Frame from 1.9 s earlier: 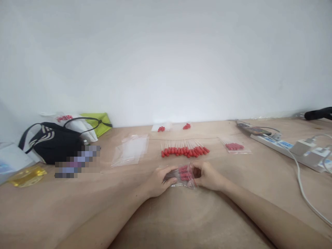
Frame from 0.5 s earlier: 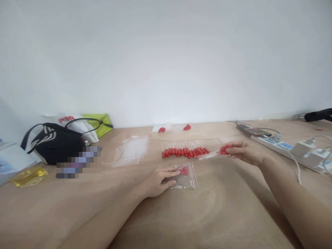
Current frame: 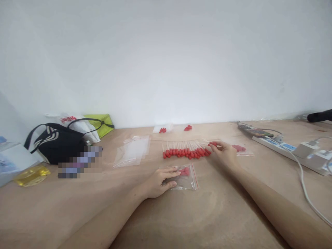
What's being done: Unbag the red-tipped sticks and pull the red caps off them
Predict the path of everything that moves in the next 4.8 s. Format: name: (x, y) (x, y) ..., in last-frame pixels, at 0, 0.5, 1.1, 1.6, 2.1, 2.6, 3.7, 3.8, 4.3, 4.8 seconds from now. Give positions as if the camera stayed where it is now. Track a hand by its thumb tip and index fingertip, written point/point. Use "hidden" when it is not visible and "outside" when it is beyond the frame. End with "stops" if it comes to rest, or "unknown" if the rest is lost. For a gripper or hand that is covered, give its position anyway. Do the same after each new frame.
bunch of red-tipped sticks: (181, 172) (181, 172) (181, 172) (181, 172) (181, 176) (185, 178) (207, 147) (206, 147) (206, 148) (204, 149)
right hand: (212, 145)/(211, 144) (207, 150)/(207, 148) (208, 147)/(207, 149) (206, 151)/(207, 154) (187, 179)/(190, 175) (190, 183)/(194, 178) (205, 147)/(205, 147) (204, 147)/(204, 148) (204, 147)/(202, 147) (202, 148)/(201, 150)

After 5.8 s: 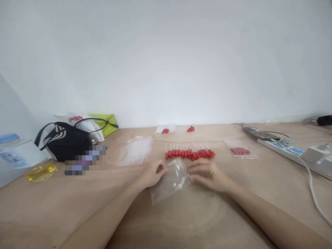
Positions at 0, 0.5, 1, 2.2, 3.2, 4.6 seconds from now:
clear zip bag: (170, 181) (134, 154) stops
clear zip bag: (240, 149) hidden hidden (187, 193) (193, 199) (192, 201)
bunch of red-tipped sticks: (239, 150) hidden hidden (181, 183) (187, 187) (186, 187)
bunch of red-tipped sticks: (245, 150) hidden hidden (184, 183) (192, 184) (191, 185)
left hand: (165, 168)/(162, 170) (127, 154)/(125, 156) (126, 149)/(122, 149) (169, 165)/(170, 166) (180, 170)/(179, 176) (182, 171)/(179, 176)

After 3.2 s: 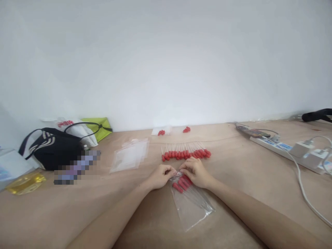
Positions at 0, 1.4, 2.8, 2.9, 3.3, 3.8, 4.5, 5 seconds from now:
clear zip bag: (191, 201) (190, 203) (188, 182) (188, 181) (186, 181) (188, 181) (183, 181) (182, 181)
bunch of red-tipped sticks: (185, 189) (184, 189) (181, 181) (181, 179) (179, 179) (175, 177) (160, 177) (145, 183)
bunch of red-tipped sticks: (189, 185) (189, 186) (183, 174) (183, 173) (183, 172) (184, 174) stops
left hand: (177, 172)/(176, 178) (179, 173)/(176, 178) (174, 188)/(173, 184) (175, 185)/(175, 182) (175, 189)/(177, 178) (175, 180)/(174, 177) (154, 184)/(158, 179) (149, 186)/(146, 186)
right hand: (181, 171)/(180, 173) (178, 176)/(179, 177) (195, 181)/(195, 176) (195, 181)/(195, 176) (194, 179)/(191, 174) (195, 179)/(192, 173) (196, 177)/(196, 179) (196, 177)/(196, 179)

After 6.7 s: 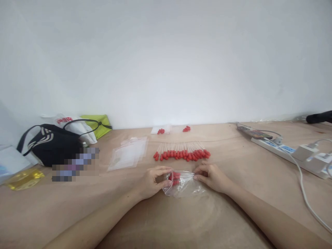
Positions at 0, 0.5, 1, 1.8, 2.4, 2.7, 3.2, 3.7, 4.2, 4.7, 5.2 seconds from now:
bunch of red-tipped sticks: (179, 178) (179, 179) (178, 175) (175, 178) (157, 176) (159, 178) (135, 172) (161, 151) stops
left hand: (171, 183)/(174, 172) (169, 188)/(172, 175) (168, 180)/(173, 177) (175, 183)/(175, 176) (156, 181)/(155, 176) (160, 180)/(159, 178) (144, 168)/(138, 175) (166, 150)/(163, 152) (162, 149)/(159, 152) (161, 150)/(156, 155) (162, 157)/(159, 161)
right hand: (195, 177)/(195, 177) (194, 177)/(194, 176) (193, 178)/(193, 177) (191, 187)/(187, 176) (198, 182)/(195, 174) (194, 185)/(191, 175) (193, 189)/(190, 177) (193, 189)/(189, 176) (193, 189)/(190, 176) (193, 189)/(190, 177) (193, 188)/(188, 179)

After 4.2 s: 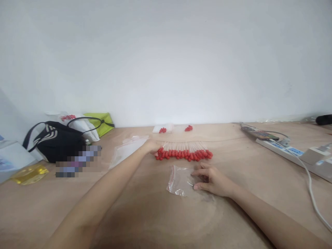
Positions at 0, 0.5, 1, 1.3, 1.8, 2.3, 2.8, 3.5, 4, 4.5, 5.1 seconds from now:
clear zip bag: (184, 182) (184, 182) (184, 182) (182, 184) (161, 180) (134, 151) (123, 163) stops
clear stick: hidden hidden hidden hidden hidden hidden (160, 148) (160, 148) (160, 148) (159, 148) (180, 168)
red cap: hidden hidden hidden hidden hidden hidden (157, 155) (157, 155) (157, 155) (156, 154) (172, 168)
left hand: (163, 148)/(160, 151) (162, 149)/(157, 154) (163, 156)/(160, 160) (175, 187)/(180, 172) (148, 166)/(150, 157) (132, 151)/(135, 144) (143, 189)/(152, 176) (81, 181)/(71, 185) (115, 179)/(114, 177) (158, 153)/(155, 156) (168, 170)/(168, 171)
right hand: (194, 190)/(191, 176) (194, 190)/(191, 177) (194, 189)/(189, 179) (194, 201)/(183, 179) (188, 189)/(181, 177) (190, 189)/(183, 174) (203, 188)/(195, 175) (202, 186)/(195, 175) (200, 183)/(194, 175) (187, 170)/(184, 171) (183, 173)/(180, 162)

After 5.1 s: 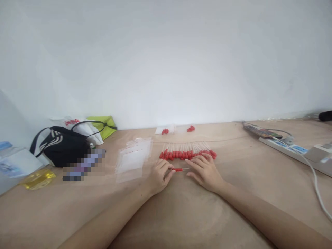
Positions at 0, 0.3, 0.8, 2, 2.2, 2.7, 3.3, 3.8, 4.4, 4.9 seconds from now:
clear stick: (186, 169) (186, 170) (186, 174) (176, 166) (176, 167) (179, 170) stops
red cap: (177, 169) (179, 169) (179, 174) (151, 165) (152, 165) (155, 164) (158, 162) stops
clear stick: hidden hidden hidden (164, 148) (164, 148) (164, 148) (170, 149) (184, 176) (185, 182) (194, 165)
red cap: hidden hidden hidden (161, 156) (161, 156) (162, 156) (162, 155) (177, 176) (178, 183) (149, 157)
left hand: (173, 171)/(173, 172) (180, 175)/(181, 168) (179, 175)/(178, 178) (153, 165)/(152, 164) (155, 167)/(153, 165) (163, 152)/(161, 154) (164, 158)/(163, 160) (175, 178)/(176, 176) (178, 183)/(176, 185) (150, 160)/(153, 159)
right hand: (188, 174)/(185, 163) (187, 171)/(184, 171) (188, 175)/(189, 179) (183, 169)/(180, 168) (179, 169)/(178, 170) (174, 174)/(176, 173) (195, 171)/(192, 166) (187, 177)/(184, 176) (189, 182)/(191, 189) (199, 168)/(196, 169)

